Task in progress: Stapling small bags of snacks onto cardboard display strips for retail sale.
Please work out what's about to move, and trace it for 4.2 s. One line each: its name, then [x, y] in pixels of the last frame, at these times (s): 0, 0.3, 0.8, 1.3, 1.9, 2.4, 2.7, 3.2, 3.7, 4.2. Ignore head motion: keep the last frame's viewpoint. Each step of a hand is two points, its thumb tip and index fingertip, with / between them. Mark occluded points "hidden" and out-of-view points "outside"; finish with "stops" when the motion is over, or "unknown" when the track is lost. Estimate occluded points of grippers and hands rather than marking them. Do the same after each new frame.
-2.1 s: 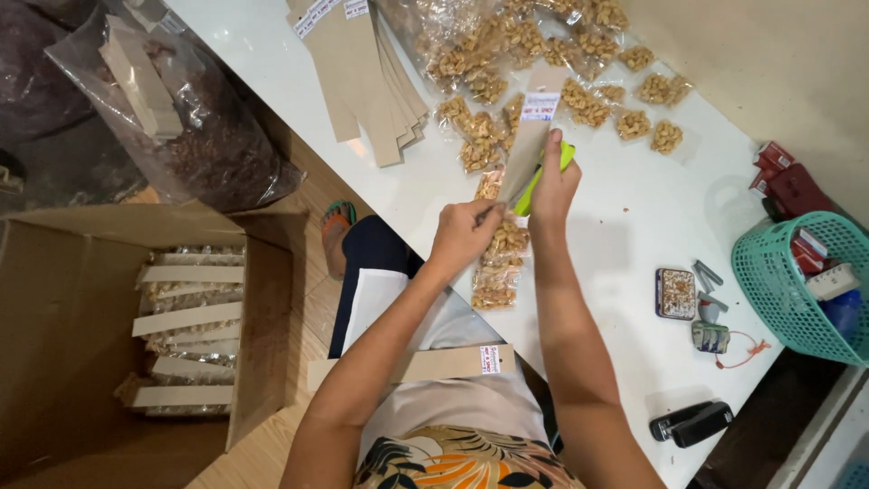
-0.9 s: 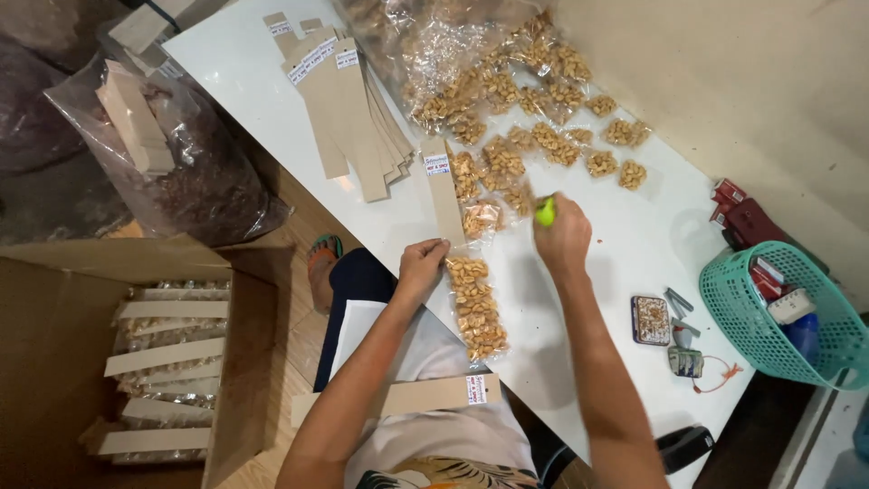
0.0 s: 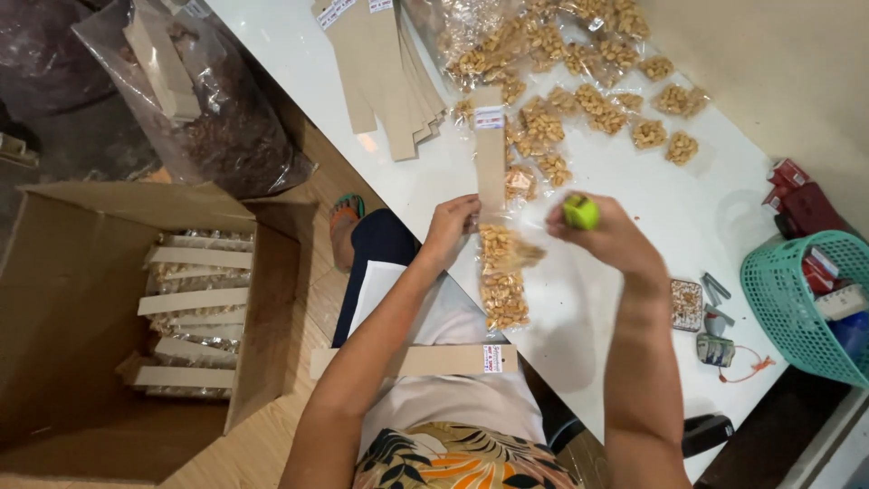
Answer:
lime green stapler: [580, 212] [542, 180] [560, 178] [566, 139] [568, 219] [589, 190] [561, 173] [568, 177] [555, 173] [548, 247]
labeled cardboard display strip: [493, 211] [498, 201] [528, 200] [499, 217] [502, 221] [516, 218] [527, 219] [487, 241] stops
small clear bag of nuts: [517, 251] [501, 230] [521, 233] [502, 238] [506, 255] [514, 256] [523, 257] hidden hidden hidden
small clear bag of nuts: hidden hidden hidden [540, 131] [514, 225] [517, 226] [528, 228] [487, 231] stops
small clear bag of nuts: hidden hidden hidden hidden hidden hidden hidden [516, 182] [516, 182] [542, 230]
left hand: [479, 204]/[484, 198] [494, 199]/[494, 200] [515, 209]/[520, 207] [485, 207]/[486, 211] [476, 186]/[487, 198] [510, 199]/[511, 198] [522, 202]/[527, 203] [465, 209]/[468, 214] [465, 206]/[465, 207] [471, 208]/[470, 206]
right hand: [545, 233]/[546, 220] [510, 198]/[518, 183] [586, 128]/[555, 147] [545, 136]/[559, 139] [533, 223]/[540, 212] [606, 149]/[581, 171] [586, 125]/[558, 142] [545, 181]/[557, 194] [538, 170]/[547, 185] [534, 258]/[546, 231]

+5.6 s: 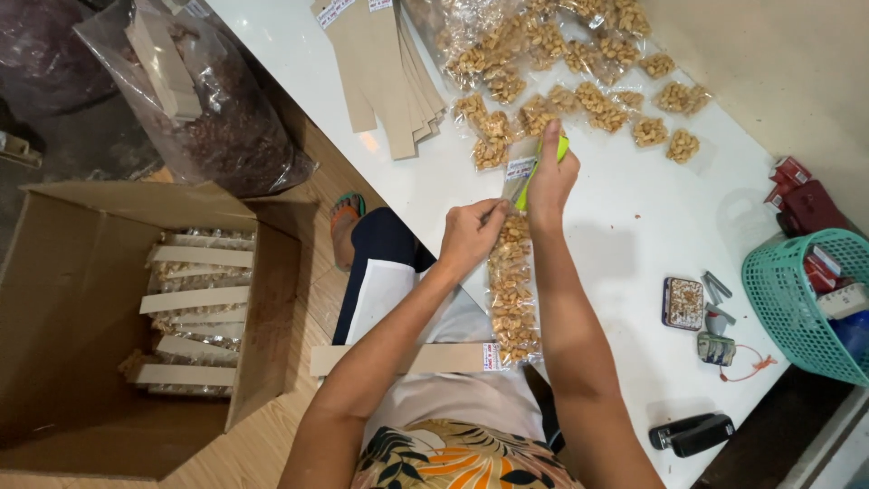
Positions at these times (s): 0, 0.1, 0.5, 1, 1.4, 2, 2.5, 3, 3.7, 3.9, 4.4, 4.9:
lime green stapler: [539, 173] [539, 170] [549, 183] [553, 235] [565, 199] [557, 182] [543, 179] [644, 251] [538, 148] [471, 64] [485, 108] [529, 224]
labeled cardboard display strip: [512, 247] [512, 249] [498, 268] [502, 268] [509, 268] [510, 270] [512, 269] [342, 232] [194, 329] stops
labeled cardboard display strip: [414, 359] [414, 359] [414, 359] [414, 359] [414, 359] [414, 359] [414, 359] [414, 359] [414, 359] [418, 350] [412, 340] [345, 169]
small clear bag of nuts: [513, 228] [512, 232] [493, 241] [495, 237] hidden hidden hidden hidden hidden hidden hidden hidden
small clear bag of nuts: [509, 182] [509, 182] [509, 182] [541, 208] [508, 241] [494, 230] [478, 253] [189, 343] hidden hidden hidden hidden
left hand: [503, 208]/[510, 209] [502, 210]/[509, 210] [473, 214]/[477, 219] [474, 211]/[476, 212] [484, 206]/[492, 201] [490, 207]/[494, 205] [507, 221]/[514, 214] [231, 264]/[249, 256] [376, 338]/[362, 305] [390, 364]/[392, 325] [375, 349]/[388, 313] [356, 241]/[346, 213]
right hand: [556, 123]/[530, 150] [544, 122]/[522, 146] [538, 194]/[553, 187] [542, 243]/[554, 232] [528, 209]/[535, 196] [539, 160]/[539, 161] [547, 127]/[534, 159] [659, 214]/[648, 221] [529, 147]/[530, 125] [463, 69]/[465, 30] [483, 116]/[470, 86] [518, 235]/[533, 209]

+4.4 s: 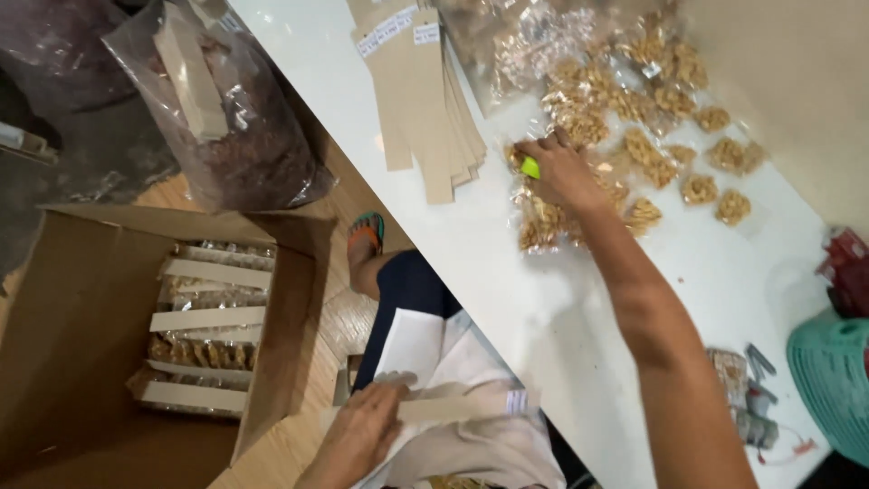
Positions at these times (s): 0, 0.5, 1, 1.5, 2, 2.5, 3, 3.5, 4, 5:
lime green stapler: [531, 168] [568, 295] [590, 306] [607, 299] [616, 282] [636, 268] [606, 307] [618, 298] [621, 275] [582, 290]
labeled cardboard display strip: [434, 409] [380, 229] [539, 156] [563, 157] [620, 173] [516, 155] [522, 157] [540, 161] [641, 183] [531, 179]
small clear bag of nuts: hidden [550, 290] [533, 325] [552, 321] [566, 315] [535, 303] hidden hidden hidden hidden
small clear bag of nuts: hidden [619, 306] [619, 306] [619, 306] [619, 306] [619, 306] [556, 342] [566, 350] [594, 380] hidden
small clear bag of nuts: hidden hidden hidden hidden hidden [608, 265] [608, 265] [608, 265] [579, 274] [531, 290]
left hand: [397, 421]/[413, 383] [388, 313]/[378, 278] [527, 243]/[518, 230] [545, 287]/[538, 275] [560, 300]/[563, 296] [515, 282]/[512, 265] [522, 276]/[528, 260] [538, 272]/[538, 271] [571, 299]/[573, 301] [521, 279]/[527, 266]
right hand: [528, 178]/[517, 144] [555, 305]/[573, 279] [545, 303]/[557, 294] [565, 290]/[582, 277] [648, 229]/[630, 227] [613, 261]/[632, 271] [564, 307]/[575, 288] [589, 285]/[599, 289] [651, 216]/[623, 221] [547, 298]/[554, 275]

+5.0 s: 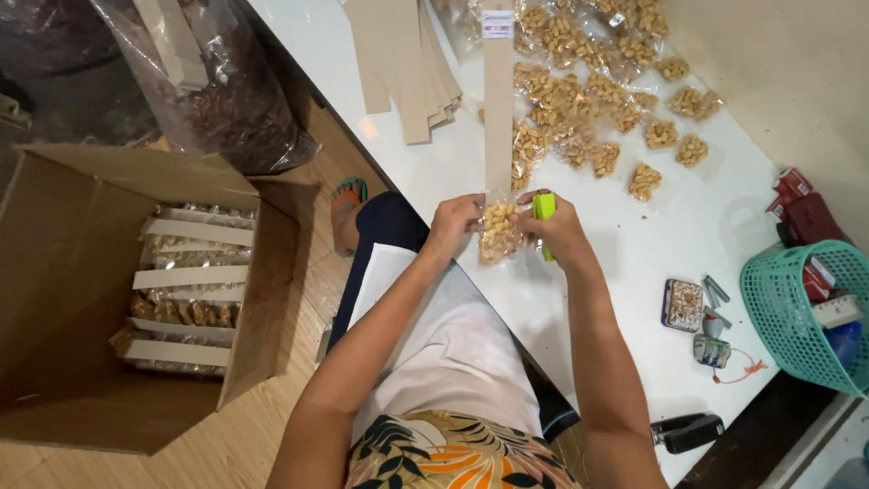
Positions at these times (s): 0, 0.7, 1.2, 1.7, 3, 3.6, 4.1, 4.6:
lime green stapler: [545, 216] [571, 186] [554, 183] [566, 213] [541, 187] [545, 189] [540, 190] [548, 182]
labeled cardboard display strip: [498, 115] [597, 115] [553, 122] [468, 156] [533, 149] [467, 176] [499, 158] [530, 157]
small clear bag of nuts: hidden hidden hidden [484, 275] [505, 278] [493, 282] stops
small clear bag of nuts: [500, 221] [526, 229] [519, 240] [478, 240] hidden hidden hidden hidden
small clear bag of nuts: hidden hidden hidden [523, 234] [509, 243] [483, 239] hidden hidden
small clear bag of nuts: [520, 174] [520, 174] [520, 174] [520, 174] [520, 174] [528, 181] [497, 226] [511, 235]
left hand: [490, 208]/[495, 199] [523, 208]/[524, 208] [516, 212]/[517, 217] [463, 212]/[463, 209] [506, 220]/[509, 216] [464, 208]/[462, 200] [492, 207]/[494, 199] [506, 211]/[509, 210]
right hand: [513, 224]/[520, 205] [595, 135]/[575, 149] [564, 131]/[550, 149] [542, 225]/[543, 214] [550, 138]/[536, 155] [528, 193]/[533, 181] [506, 196]/[519, 187] [570, 129]/[548, 154]

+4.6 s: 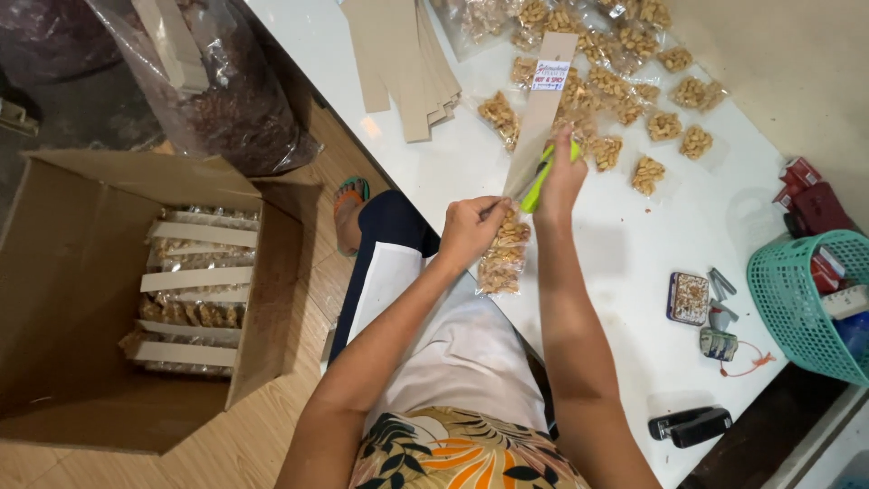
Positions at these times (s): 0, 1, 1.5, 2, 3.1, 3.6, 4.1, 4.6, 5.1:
lime green stapler: [547, 177] [629, 159] [554, 188] [562, 165] [582, 189] [548, 173] [546, 163] [575, 163] [563, 183]
labeled cardboard display strip: [528, 152] [483, 172] [505, 167] [530, 168] [505, 191] [499, 192] [519, 195] [499, 214] [511, 210]
small clear bag of nuts: [498, 278] [506, 284] [507, 285] [508, 283] [515, 306] [516, 310] [516, 310] [520, 325] [522, 325]
small clear bag of nuts: [511, 231] [494, 220] hidden hidden hidden hidden hidden hidden hidden
small clear bag of nuts: hidden [591, 152] [506, 212] [522, 219] hidden hidden hidden hidden hidden
small clear bag of nuts: hidden hidden hidden hidden [523, 232] [505, 217] [517, 224] [501, 229] hidden
small clear bag of nuts: hidden [567, 135] [567, 135] [567, 135] [567, 135] [567, 135] [567, 135] [567, 135] [515, 215]
left hand: [505, 207]/[508, 205] [481, 193]/[478, 191] [488, 192]/[492, 186] [514, 198]/[517, 194] [489, 185]/[495, 188] [492, 190]/[495, 192] [509, 200]/[512, 199] [485, 202]/[488, 204] [498, 196]/[501, 185]
right hand: [568, 122]/[547, 148] [599, 154]/[610, 154] [524, 184]/[528, 176] [590, 115]/[571, 141] [540, 203]/[549, 185] [513, 184]/[521, 160] [560, 113]/[537, 139] [582, 175]/[584, 148] [529, 186]/[538, 172]

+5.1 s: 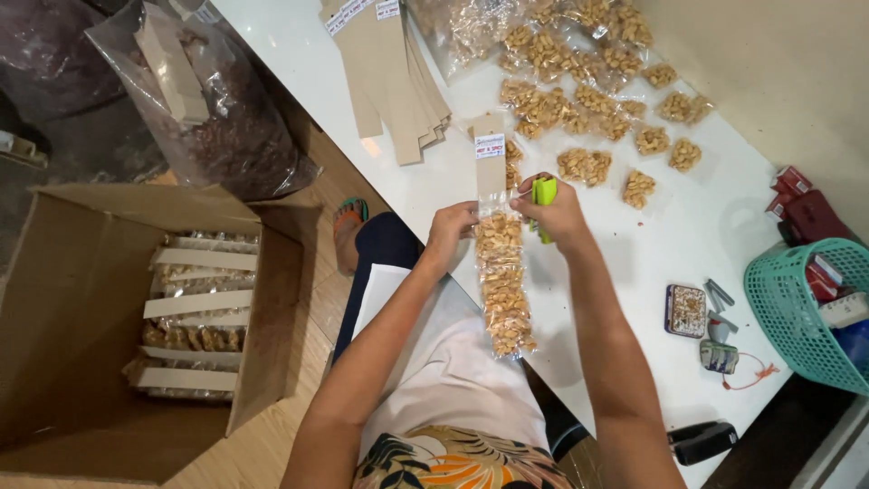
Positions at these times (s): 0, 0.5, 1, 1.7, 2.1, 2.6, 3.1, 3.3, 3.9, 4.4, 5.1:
lime green stapler: [545, 201] [556, 178] [544, 168] [572, 198] [538, 202] [564, 173] [540, 174] [615, 142] [588, 200] [536, 180] [545, 175]
labeled cardboard display strip: [497, 228] [512, 232] [502, 242] [489, 250] [498, 251] [510, 248] [509, 255] [497, 262] [495, 265] [501, 266] [504, 271]
small clear bag of nuts: [512, 342] [510, 340] [513, 352] [517, 357] [514, 359] [512, 355] [513, 361] [516, 366] [518, 368] [513, 370] [511, 370]
small clear bag of nuts: [574, 164] [574, 164] [574, 164] [547, 231] [497, 228] [514, 231] [510, 236] [494, 240] [491, 239] hidden hidden
small clear bag of nuts: [596, 168] [596, 168] [596, 168] [596, 168] [596, 168] [596, 168] [596, 168] [596, 168] [541, 214] [499, 230] [508, 241]
left hand: [482, 216]/[486, 204] [503, 212]/[507, 214] [488, 212]/[491, 211] [473, 206]/[473, 203] [478, 203]/[482, 202] [505, 204]/[508, 203] [501, 207]/[505, 207] [482, 207]/[483, 211] [480, 206]/[482, 200] [489, 201]/[493, 204] [508, 216]/[508, 212]
right hand: [512, 205]/[520, 191] [576, 133]/[552, 159] [524, 138]/[530, 156] [557, 213]/[561, 203] [508, 202]/[515, 201] [587, 128]/[558, 154] [539, 134]/[534, 155] [595, 145]/[620, 143] [553, 212]/[558, 193] [504, 199]/[512, 175] [550, 128]/[538, 159]

